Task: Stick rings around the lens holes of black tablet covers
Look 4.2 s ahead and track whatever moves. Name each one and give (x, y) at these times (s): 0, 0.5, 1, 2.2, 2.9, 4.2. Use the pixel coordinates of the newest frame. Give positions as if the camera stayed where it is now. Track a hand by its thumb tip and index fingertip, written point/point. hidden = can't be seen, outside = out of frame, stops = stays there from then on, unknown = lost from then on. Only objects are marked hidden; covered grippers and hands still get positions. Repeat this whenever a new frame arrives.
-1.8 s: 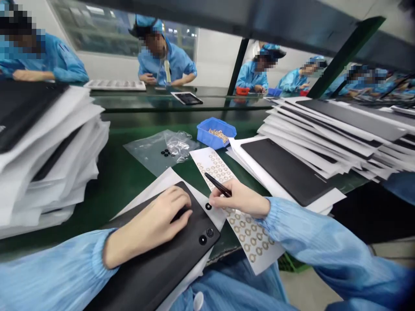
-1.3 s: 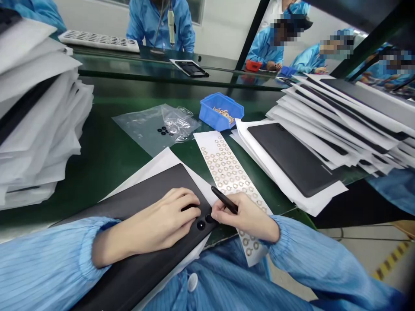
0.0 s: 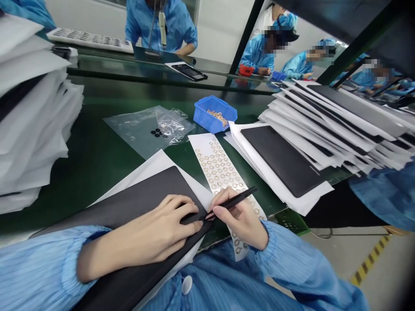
black tweezers: (232, 202) (233, 203) (233, 202) (153, 127) (198, 123) (211, 177)
white foam sheet: (133, 218) (133, 218) (133, 218) (133, 218) (133, 218) (122, 245)
small black lens disc: hidden hidden hidden hidden (202, 217) (211, 214)
left hand: (187, 232)/(204, 228) (187, 233)/(203, 228) (189, 233)/(201, 228) (145, 150)/(147, 141) (152, 143)/(154, 140) (158, 159)/(148, 166)
right hand: (214, 206)/(215, 207) (214, 207)/(216, 210) (213, 206)/(216, 211) (142, 135)/(152, 137) (196, 129)/(199, 137) (194, 190)/(194, 186)

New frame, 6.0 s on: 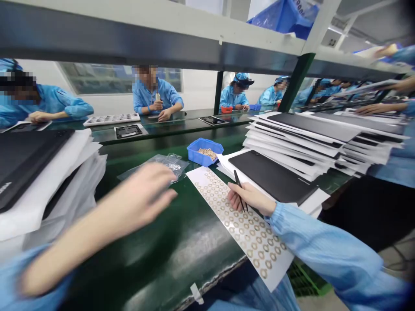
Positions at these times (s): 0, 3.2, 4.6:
black tweezers: (240, 189) (263, 218) (219, 169)
left hand: (181, 201)/(184, 188) (124, 221)/(128, 203) (193, 222)/(196, 203)
right hand: (226, 183)/(229, 199) (255, 217)/(246, 211) (210, 169)/(214, 173)

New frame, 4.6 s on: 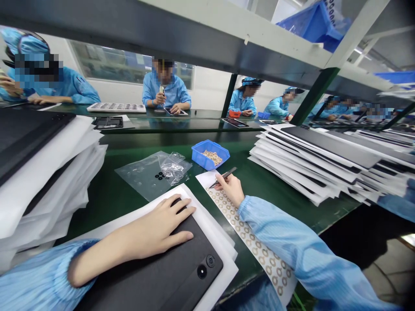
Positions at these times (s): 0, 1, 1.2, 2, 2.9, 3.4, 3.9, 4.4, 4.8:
black tweezers: (224, 176) (241, 234) (242, 235) (243, 237) (254, 248) (292, 205) (215, 141) (210, 137) (209, 134)
left hand: (193, 236)/(197, 211) (195, 285)/(215, 275) (195, 283)/(214, 275) (194, 282)/(213, 274) (200, 284)/(216, 266) (197, 283)/(209, 266) (196, 290)/(197, 280) (193, 274)/(203, 259) (191, 270)/(203, 258)
right hand: (215, 175)/(218, 180) (233, 225)/(232, 237) (233, 228)/(232, 239) (233, 230)/(232, 242) (238, 245)/(236, 250) (263, 201)/(262, 210) (210, 138)/(211, 139) (204, 140)/(204, 138) (203, 139)/(203, 136)

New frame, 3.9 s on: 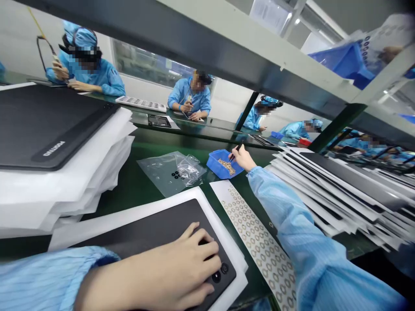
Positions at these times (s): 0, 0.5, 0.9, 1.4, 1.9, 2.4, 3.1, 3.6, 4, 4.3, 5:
black tweezers: (234, 152) (230, 148) (229, 144) (223, 139) (208, 143) (185, 165) (186, 166) (189, 163) (189, 163) (187, 164) (197, 157)
clear plastic bag with black discs: (172, 172) (172, 172) (172, 172) (172, 172) (172, 172) (172, 172) (175, 172) (179, 167) (179, 167) stops
left hand: (213, 291)/(213, 282) (202, 277)/(214, 264) (204, 272)/(217, 263) (205, 279)/(211, 265) (189, 200)/(192, 199) (173, 175)/(171, 170) (161, 180)/(154, 183) (175, 164)/(176, 167) (179, 164)/(180, 165) (179, 164)/(180, 166) unknown
right hand: (230, 149)/(230, 149) (224, 149)/(224, 147) (223, 148)/(223, 145) (218, 143)/(220, 143) (205, 149)/(209, 153) (180, 170)/(181, 168) (179, 171)/(180, 169) (180, 168)/(180, 165) (181, 167)/(181, 166) (180, 168)/(181, 167) (189, 167)/(191, 171)

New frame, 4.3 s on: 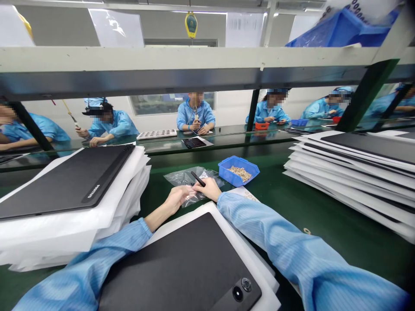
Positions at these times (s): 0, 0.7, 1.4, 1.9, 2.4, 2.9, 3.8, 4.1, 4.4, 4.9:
black tweezers: (198, 180) (203, 172) (259, 257) (255, 274) (291, 255) (273, 252) (220, 187) (189, 184) (199, 179) (229, 220)
black tablet cover: (178, 270) (178, 270) (178, 270) (178, 270) (178, 270) (178, 270) (178, 270) (178, 270) (178, 270) (184, 280)
white foam sheet: (180, 263) (180, 263) (180, 263) (180, 263) (180, 263) (180, 263) (180, 263) (180, 263) (180, 263) (186, 273)
right hand: (193, 185)/(193, 184) (197, 182)/(200, 186) (248, 279)/(256, 286) (252, 282)/(269, 296) (266, 248)/(262, 269) (252, 262)/(251, 263) (204, 195)/(212, 197) (183, 192)/(184, 192) (194, 187)/(198, 191) (223, 228)/(238, 233)

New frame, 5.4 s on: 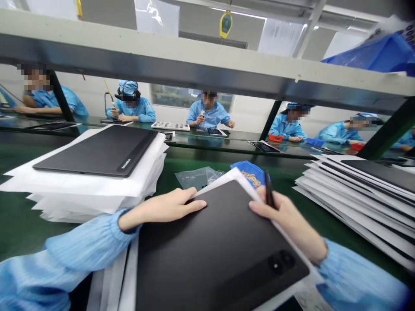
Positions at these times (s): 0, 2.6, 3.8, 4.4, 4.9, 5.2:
black tweezers: (269, 192) (157, 168) (268, 205) (275, 206) (290, 266) (291, 267)
black tablet cover: (217, 251) outside hidden hidden hidden hidden
white foam sheet: (222, 244) outside hidden hidden hidden hidden
small black lens disc: (287, 258) (77, 124) hidden hidden hidden hidden
right hand: (247, 203)/(265, 207) (149, 175)/(147, 175) (254, 201)/(258, 207) (264, 201)/(265, 211) (280, 255)/(277, 268) (281, 259)/(277, 269)

